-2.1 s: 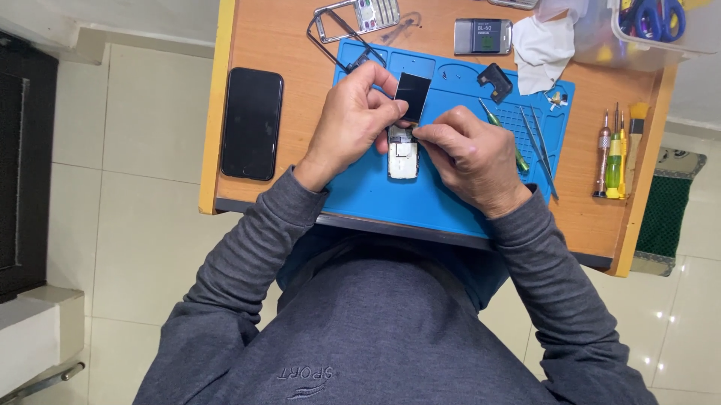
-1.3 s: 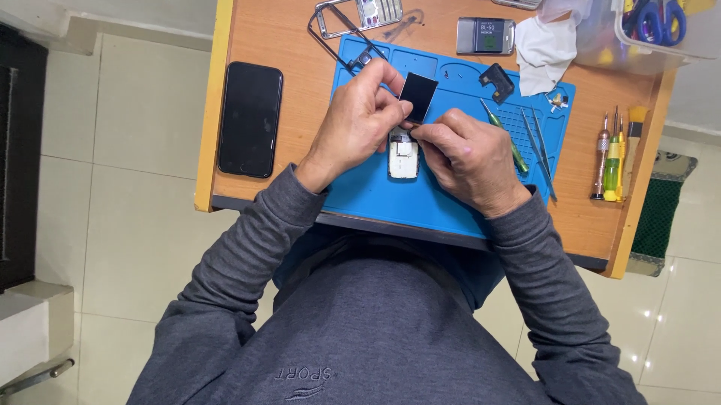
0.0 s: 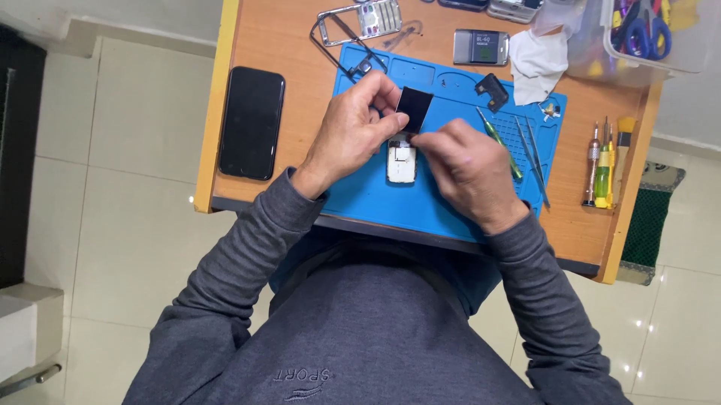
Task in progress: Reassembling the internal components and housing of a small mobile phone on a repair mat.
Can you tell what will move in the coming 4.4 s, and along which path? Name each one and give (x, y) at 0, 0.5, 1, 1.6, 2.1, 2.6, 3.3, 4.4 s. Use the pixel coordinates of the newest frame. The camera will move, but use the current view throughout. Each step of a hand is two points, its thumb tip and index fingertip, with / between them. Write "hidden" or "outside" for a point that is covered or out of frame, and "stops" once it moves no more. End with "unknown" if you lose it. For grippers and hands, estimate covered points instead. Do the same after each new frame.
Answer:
phone chassis with white keypad board: (402, 150) (404, 149) (404, 147) (404, 157) (407, 155) (432, 127) (421, 127) (418, 133)
small black LCD screen: (413, 109) (410, 119) (404, 123) (407, 133) (412, 132) (444, 101) (432, 105) (437, 91)
small white cleaning wipe: (540, 55) (540, 55) (540, 55) (540, 55) (540, 55) (540, 55) (534, 58) (425, 111)
left hand: (406, 116)/(395, 110) (403, 129)/(393, 111) (390, 141)/(384, 125) (391, 150)/(389, 125) (397, 148)/(393, 121) (442, 112)/(450, 98) (432, 86)/(438, 98) (416, 85)/(437, 85)
right hand: (423, 143)/(415, 137) (417, 113)/(411, 95) (413, 115)/(410, 101) (419, 118)/(417, 107) (426, 125)/(424, 104) (462, 93)/(459, 74) (547, 73)/(551, 59) (451, 120)/(437, 111)

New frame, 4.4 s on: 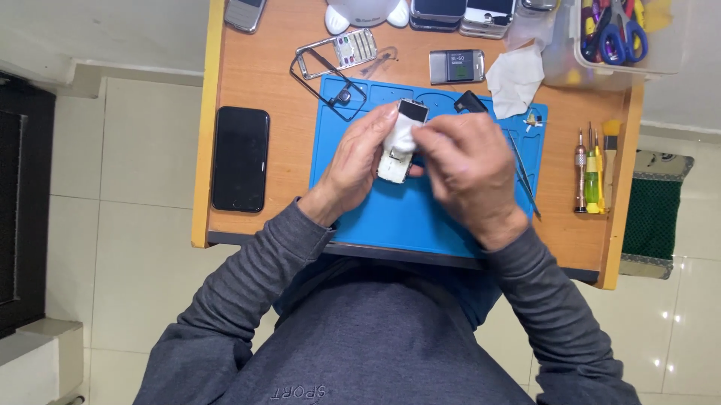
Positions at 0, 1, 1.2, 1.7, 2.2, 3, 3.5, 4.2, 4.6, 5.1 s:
phone chassis with white keypad board: (398, 155) (386, 165) (392, 158) (386, 168) (392, 171) (401, 158) (411, 156) (406, 150) stops
small black LCD screen: (412, 114) hidden hidden (419, 116) (414, 126) (407, 142) (424, 138) (420, 131) (419, 124) (414, 132)
small white cleaning wipe: (400, 136) (394, 117) (404, 113) (391, 129) (407, 134) (421, 123) (464, 108) (513, 93) (528, 84) (428, 122)
left hand: (390, 111)/(413, 107) (390, 115)/(407, 126) (394, 115)/(406, 137) (390, 113)/(401, 139) (399, 119)/(426, 128) (392, 112)/(428, 134) (396, 115)/(436, 124) (397, 113)/(431, 122) (417, 149)/(425, 109) (416, 153)/(425, 109)
right hand: (426, 142)/(411, 135) (392, 195)/(403, 115) (390, 183)/(410, 99) (382, 202)/(389, 120) (405, 137)/(414, 137) (423, 114)/(435, 124) (473, 87)/(485, 99) (523, 99)/(529, 83) (538, 83)/(545, 91) (445, 118)/(440, 120)

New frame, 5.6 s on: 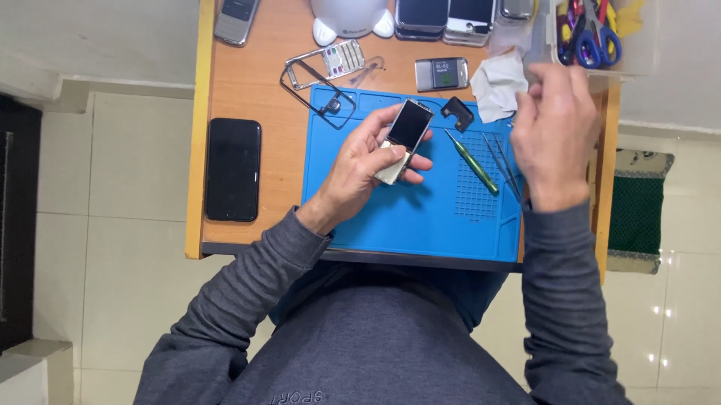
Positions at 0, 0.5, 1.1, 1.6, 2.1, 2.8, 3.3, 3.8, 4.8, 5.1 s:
phone chassis with white keypad board: (401, 145) (412, 155) (402, 147) (404, 147) (404, 147) (418, 134) (410, 127) (402, 149) (398, 141) (395, 145)
small black LCD screen: (410, 125) (425, 133) (412, 127) (414, 128) (417, 130) (426, 130) (428, 133) (431, 127) (426, 140) (430, 138)
left hand: (404, 149)/(413, 107) (411, 150)/(423, 112) (405, 152)/(412, 105) (407, 151)/(414, 105) (406, 151)/(414, 108) (412, 146)/(436, 115) (406, 141)/(417, 102) (405, 158)/(414, 124) (401, 147)/(406, 125) (401, 152)/(404, 130)
right hand: (525, 92)/(530, 75) (429, 155)/(413, 147) (436, 138)/(439, 117) (439, 133)/(436, 122) (445, 129)/(442, 120) (448, 130)/(429, 118) (457, 123)/(437, 120) (446, 118)/(446, 113) (439, 144)/(438, 120) (446, 136)/(448, 113)

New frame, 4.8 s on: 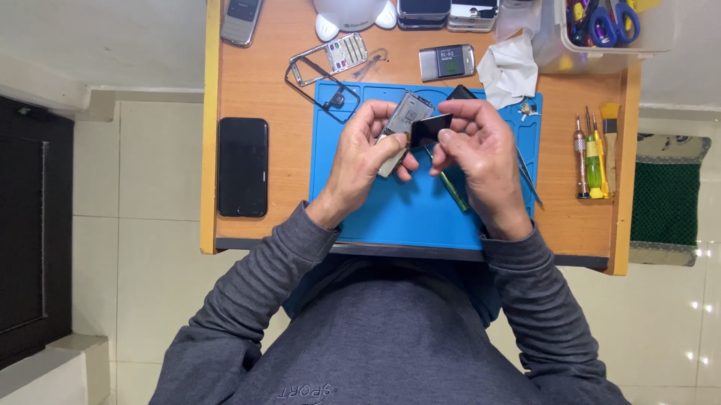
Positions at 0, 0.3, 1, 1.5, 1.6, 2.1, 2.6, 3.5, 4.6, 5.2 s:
phone chassis with white keypad board: (400, 132) (398, 135) (405, 151) (405, 152) (405, 152) (378, 120) (387, 128) (394, 140) (380, 137) (373, 146)
small black LCD screen: (429, 129) (433, 126) (423, 126) (424, 130) (423, 130) (386, 96) (394, 106) (405, 134) (397, 129) (395, 118)
small white cleaning wipe: (508, 70) (508, 70) (508, 70) (508, 70) (508, 70) (508, 70) (508, 70) (508, 70) (509, 59) (381, 147)
green screwdriver: (449, 186) (449, 186) (449, 186) (449, 186) (449, 186) (440, 181) (531, 162) (557, 153) hidden (559, 162)
metal tweezers: (527, 177) (527, 177) (527, 177) (527, 177) (527, 177) (527, 177) (527, 177) (562, 136) hidden (557, 161)
left hand: (403, 138)/(408, 115) (404, 143)/(406, 119) (399, 137)/(417, 120) (403, 138)/(424, 123) (401, 136)/(420, 122) (367, 105)/(379, 93) (378, 112)/(388, 105) (387, 135)/(399, 113) (370, 160)/(372, 134) (375, 165)/(371, 131)
right hand: (442, 133)/(442, 108) (449, 124)/(451, 100) (440, 114)/(438, 95) (438, 119)/(437, 107) (439, 119)/(439, 106) (433, 190)/(447, 185) (520, 168)/(538, 166) (556, 161)/(576, 162) (529, 53)/(534, 63) (382, 158)/(379, 142)

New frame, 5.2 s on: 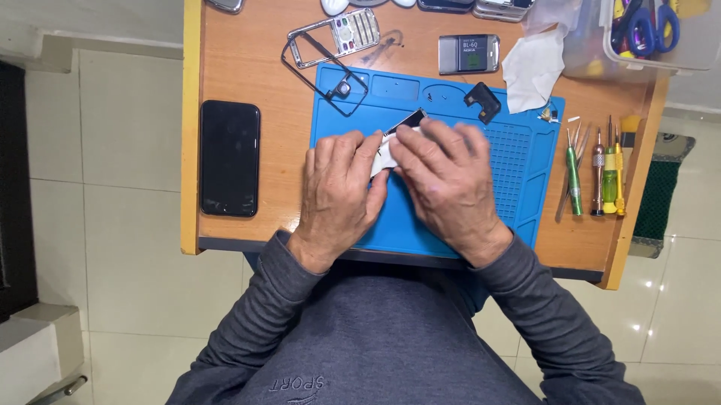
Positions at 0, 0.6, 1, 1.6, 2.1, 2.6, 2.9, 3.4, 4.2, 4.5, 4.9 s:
phone chassis with white keypad board: (384, 151) (393, 149) (396, 145) (440, 180) (452, 176) (448, 179) (447, 180) (447, 184) (448, 185) (449, 184) (456, 180)
small black LCD screen: (411, 121) (410, 136) (411, 132) (466, 169) (478, 163) (472, 167) (472, 167) (472, 172) (470, 174) (472, 172) (479, 168)
small white cleaning wipe: (390, 149) (435, 137) (494, 151) (502, 155) stops
black phone housing frame: (324, 74) (324, 74) (324, 74) (324, 74) (339, 88) (342, 93) (292, 82) hidden hidden (305, 121) (305, 121)
silver phone front cover with keypad: (335, 38) (335, 38) (335, 38) (335, 38) (335, 38) (335, 38) (335, 38) (335, 38) (337, 37) (347, 38) (349, 51)
left hand: (383, 171)/(384, 134) (389, 173)/(381, 135) (392, 167)/(377, 137) (432, 214)/(423, 167) (308, 100)/(318, 96) (313, 87)/(311, 101) (282, 90)/(277, 94) (297, 66)/(280, 38) (304, 68)/(297, 29) (320, 43)/(324, 15) (331, 4)/(338, 12)
right hand: (393, 165)/(390, 146) (447, 139)/(447, 139) (497, 166)/(498, 152) (438, 197)/(431, 139) (463, 194)/(445, 140) (451, 200)/(436, 149) (449, 201)/(435, 149) (453, 202)/(435, 157) (450, 204)/(435, 157) (451, 204)/(435, 157) (460, 195)/(446, 154)

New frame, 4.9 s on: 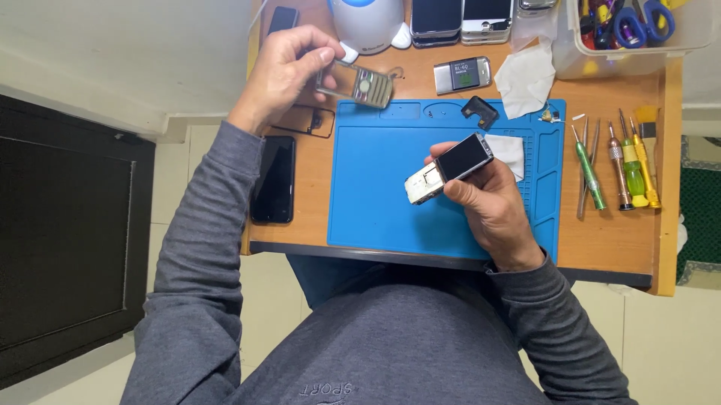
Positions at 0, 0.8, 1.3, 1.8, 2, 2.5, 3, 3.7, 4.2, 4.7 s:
phone chassis with white keypad board: (444, 171) (443, 168) (442, 164) (435, 167) (428, 171) (427, 164) (412, 173) (414, 180) stops
small black LCD screen: (463, 159) (459, 154) (459, 152) (447, 152) (433, 157) hidden hidden hidden hidden hidden
silver phone front cover with keypad: (354, 83) (374, 144) (377, 146) (381, 160) (398, 157) (413, 165) (408, 172) (403, 180) stops
left hand: (334, 51)/(342, 56) (385, 120)/(387, 111) (408, 168)/(395, 124) (390, 132)/(397, 137) (399, 148)/(409, 148) (442, 182)/(423, 147) (438, 190)/(420, 151) (405, 194)/(408, 152) (411, 193)/(408, 151) (413, 198)/(410, 153)
right hand: (445, 181)/(436, 151) (438, 176)/(437, 148) (439, 171)/(438, 141) (424, 180)/(430, 143) (413, 187)/(423, 146) (410, 190)/(421, 162) (400, 196)/(409, 173) (395, 204)/(403, 170) stops

